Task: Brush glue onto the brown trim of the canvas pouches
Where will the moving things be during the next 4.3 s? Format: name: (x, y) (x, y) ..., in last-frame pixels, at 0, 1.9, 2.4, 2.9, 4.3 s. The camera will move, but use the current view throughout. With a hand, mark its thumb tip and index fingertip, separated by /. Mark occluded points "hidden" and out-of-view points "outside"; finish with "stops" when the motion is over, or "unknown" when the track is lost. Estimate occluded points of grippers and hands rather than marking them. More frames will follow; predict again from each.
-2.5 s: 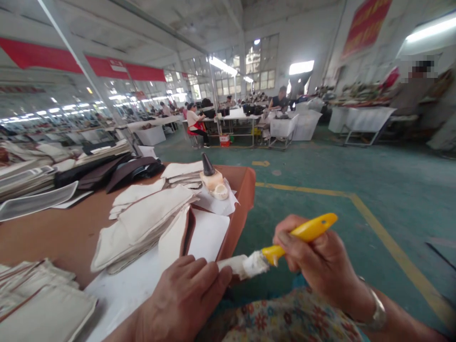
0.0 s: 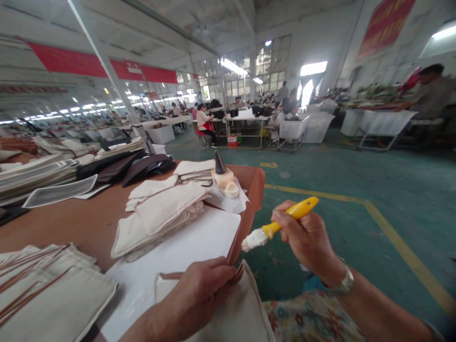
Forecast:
yellow-handled glue brush: (279, 224) hidden hidden (284, 205) (276, 228)
canvas pouch with brown trim: (224, 312) (72, 326) (72, 293) stops
canvas pouch with brown trim: (158, 217) (158, 217) (176, 206) (175, 216) (219, 283)
left hand: (235, 281)/(231, 293) (110, 227)/(106, 223) (186, 185)/(182, 185) (185, 192)/(182, 191) (217, 263)/(221, 265)

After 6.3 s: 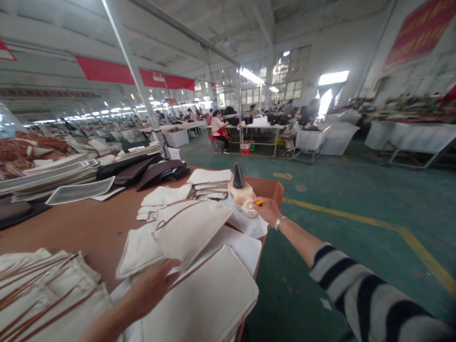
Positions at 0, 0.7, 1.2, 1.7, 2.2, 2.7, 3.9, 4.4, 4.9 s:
yellow-handled glue brush: (256, 203) (267, 208) (284, 249) (302, 278) (288, 291) (328, 299) hidden hidden (364, 260)
canvas pouch with brown trim: (215, 291) (215, 307) (212, 324) outside outside outside outside (54, 312) (54, 312)
canvas pouch with brown trim: (191, 226) (191, 226) (191, 226) (191, 226) (191, 226) (191, 226) (191, 226) (200, 228) (210, 243)
right hand: (251, 201)/(254, 204) (263, 202)/(264, 207) (282, 238)/(281, 250) (300, 263)/(297, 275) (286, 270)/(285, 284) (321, 276)/(318, 288) unknown

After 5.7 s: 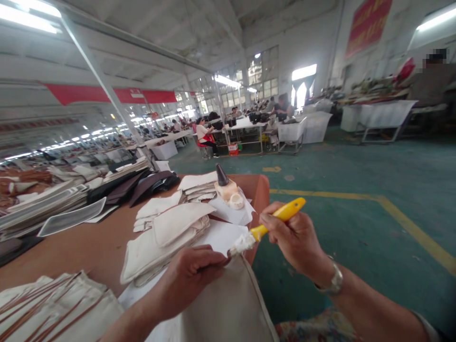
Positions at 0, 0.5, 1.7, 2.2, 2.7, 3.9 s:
yellow-handled glue brush: (267, 226) (300, 227) hidden (291, 227) (229, 237) (252, 226)
canvas pouch with brown trim: (224, 304) (227, 299) (225, 286) (203, 314) (219, 318) (197, 323)
left hand: (225, 266)/(224, 274) (232, 287)/(237, 287) (176, 204)/(193, 233) (201, 260)/(194, 263) (211, 275)/(208, 277) (221, 293)/(228, 284)
right hand: (267, 214)/(267, 224) (289, 217)/(287, 231) unknown

